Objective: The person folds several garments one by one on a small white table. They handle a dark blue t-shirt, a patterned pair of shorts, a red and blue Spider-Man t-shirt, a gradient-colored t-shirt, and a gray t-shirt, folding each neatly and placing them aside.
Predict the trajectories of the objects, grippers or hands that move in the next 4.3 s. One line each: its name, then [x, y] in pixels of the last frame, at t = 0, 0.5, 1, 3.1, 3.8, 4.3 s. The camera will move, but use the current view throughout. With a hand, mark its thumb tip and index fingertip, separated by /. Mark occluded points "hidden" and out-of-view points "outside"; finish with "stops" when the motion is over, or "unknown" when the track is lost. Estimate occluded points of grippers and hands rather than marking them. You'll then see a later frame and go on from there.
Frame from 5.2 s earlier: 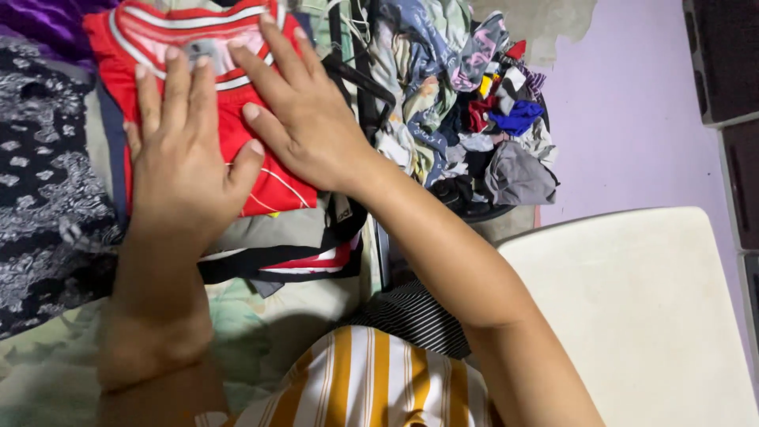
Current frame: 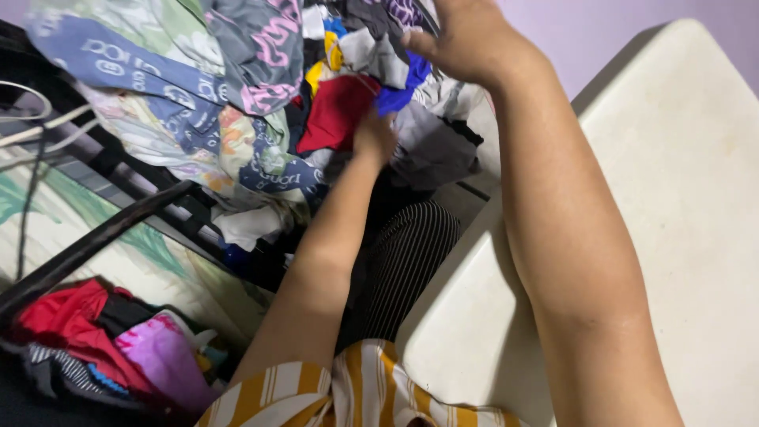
blue, white and orange gradient long-sleeve shirt: [403, 83] [407, 71] [393, 67] outside outside outside
left hand: [396, 127]/[393, 116] [377, 100]/[370, 96] [320, 17]/[328, 17] outside [587, 238]/[605, 235] [598, 247]/[615, 242]
right hand: [407, 53]/outside [428, 36]/outside [418, 39]/outside outside [631, 185]/[619, 186] [643, 199]/[632, 198]

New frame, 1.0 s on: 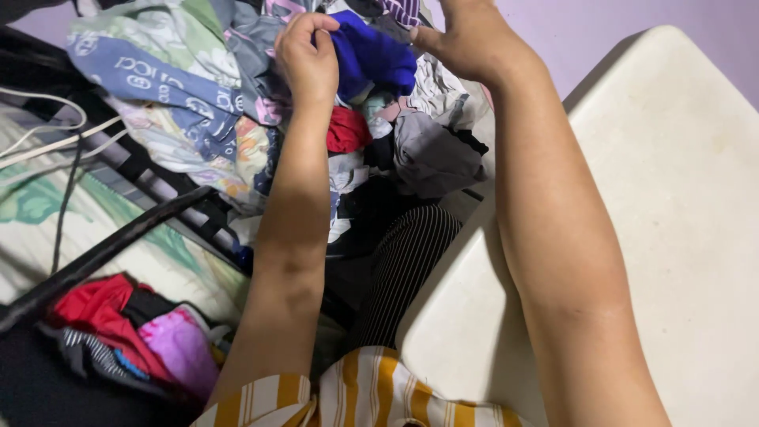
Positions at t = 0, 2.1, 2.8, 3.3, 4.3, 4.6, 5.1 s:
blue, white and orange gradient long-sleeve shirt: [370, 57] outside outside outside outside outside [676, 268]
left hand: [322, 29]/[329, 28] [726, 36]/[750, 24] [587, 227]/[605, 223] [598, 235]/[616, 230] [657, 374]/[675, 366] [597, 366]/[617, 339] [428, 28]/outside
right hand: [410, 42]/outside outside [641, 179]/[629, 180] [653, 192]/[642, 191] unknown

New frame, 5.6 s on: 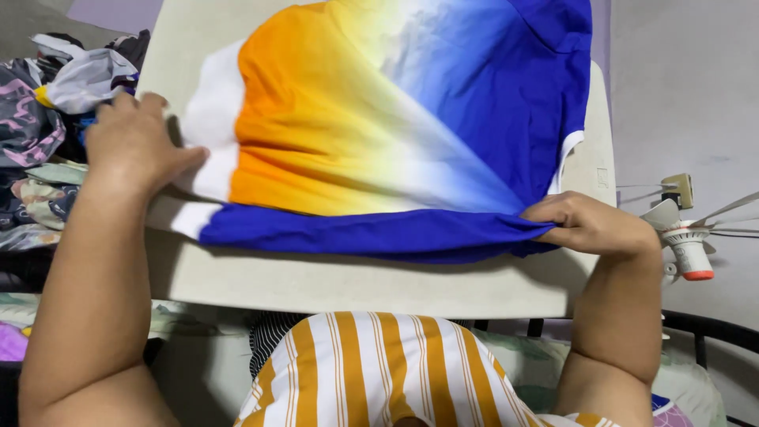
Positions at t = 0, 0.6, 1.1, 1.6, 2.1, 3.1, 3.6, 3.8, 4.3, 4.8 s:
blue, white and orange gradient long-sleeve shirt: [385, 130] [389, 130] [401, 85] [397, 89] [401, 98] [374, 147] [364, 143] [367, 140] [379, 140] [371, 131]
left hand: [206, 157]/[154, 105] [203, 126]/[195, 130] [128, 17]/[163, 8] [190, 53]/[188, 14] [190, 131]/[207, 57] [130, 184]/[156, 191] [238, 295]/[208, 248] [229, 280]/[226, 242] [153, 175]/[166, 171] unknown
right hand: [532, 240]/[515, 230] [425, 278]/[411, 244] unknown

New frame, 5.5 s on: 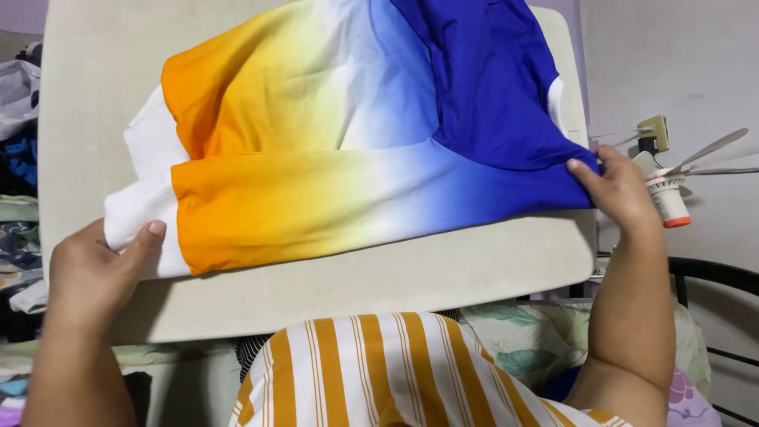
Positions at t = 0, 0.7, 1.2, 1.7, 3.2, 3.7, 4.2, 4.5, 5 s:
blue, white and orange gradient long-sleeve shirt: [350, 142] [366, 154] [378, 154] [401, 138] [380, 136] [396, 153] [381, 137] [381, 136] [375, 139]
left hand: [153, 232]/[141, 226] [250, 178]/[212, 106] [505, 59]/[536, 38] outside [190, 225]/[189, 198] [204, 179]/[190, 166] [181, 136]/[174, 133] [186, 147]/[172, 139] [225, 83]/[232, 74]
right hand: [579, 157]/[587, 156] [555, 138]/[569, 118] [492, 70]/[498, 58] [548, 67]/[546, 68] [472, 211]/[465, 203] [457, 146]/[459, 116] [428, 116]/[429, 104] [423, 121]/[428, 108] [481, 81]/[496, 51]

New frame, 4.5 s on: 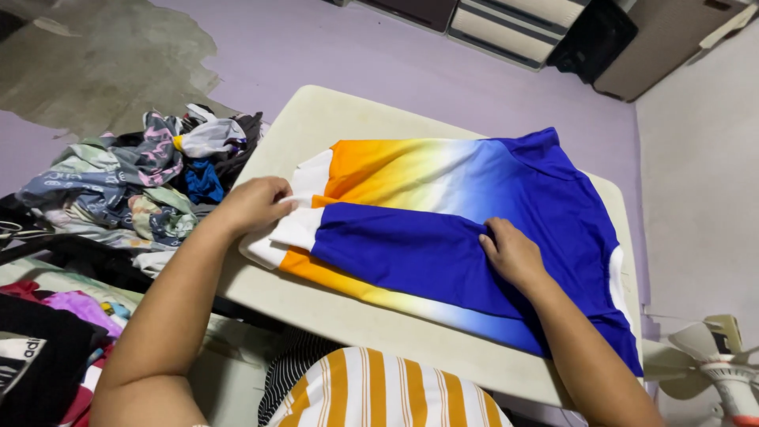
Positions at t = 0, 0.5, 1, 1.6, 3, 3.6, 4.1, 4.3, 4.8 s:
blue, white and orange gradient long-sleeve shirt: [445, 237] [436, 239] [441, 232] [426, 232] [440, 231] [451, 255] [451, 251] [442, 247] [426, 247]
left hand: [297, 205]/[288, 196] [337, 169]/[343, 164] [339, 134]/[350, 112] [321, 159]/[331, 155] [290, 150]/[293, 139] [492, 213]/[505, 195] [421, 179]/[437, 150] [350, 168]/[362, 120] [285, 157]/[275, 149]
right hand: [482, 236]/[488, 227] [536, 218]/[552, 199] [601, 245]/[600, 225] [541, 157]/[554, 144] [734, 319]/[742, 299] [612, 304]/[626, 281] [507, 281]/[512, 237] [556, 271]/[549, 251] [585, 282]/[590, 273]

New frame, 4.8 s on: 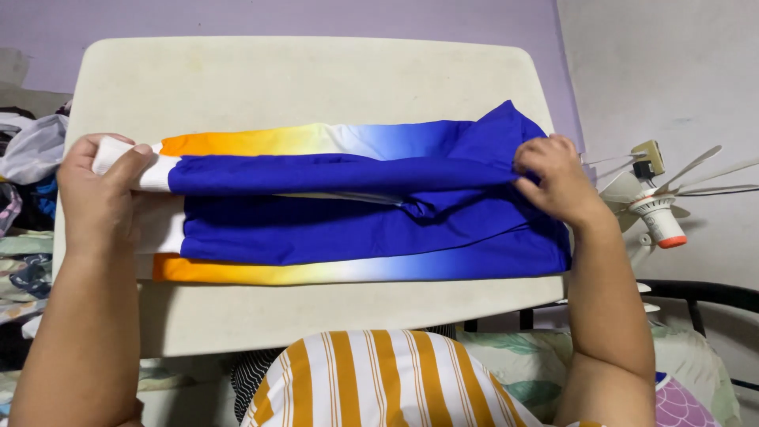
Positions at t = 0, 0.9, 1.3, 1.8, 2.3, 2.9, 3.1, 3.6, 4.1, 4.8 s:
blue, white and orange gradient long-sleeve shirt: [350, 199] [335, 200] [329, 202] [336, 209] [333, 209] [346, 206] [345, 208] [311, 207] [380, 188] [405, 190]
left hand: [141, 153]/[125, 146] [146, 192]/[147, 149] [125, 164]/[131, 167] [176, 188]/[152, 159] [139, 161]/[118, 169] [193, 213]/[169, 187] [160, 215]/[162, 188] [135, 149]/[131, 101] [350, 193]/[355, 165] [364, 226]/[368, 173]
right hand: [518, 178]/[521, 168] [463, 118]/[463, 136] [462, 125]/[465, 139] [401, 214]/[398, 171] [409, 187]/[404, 148] [368, 227]/[355, 180] [366, 226]/[352, 178] [368, 211]/[354, 164] [408, 188]/[410, 142] [522, 176]/[549, 139]

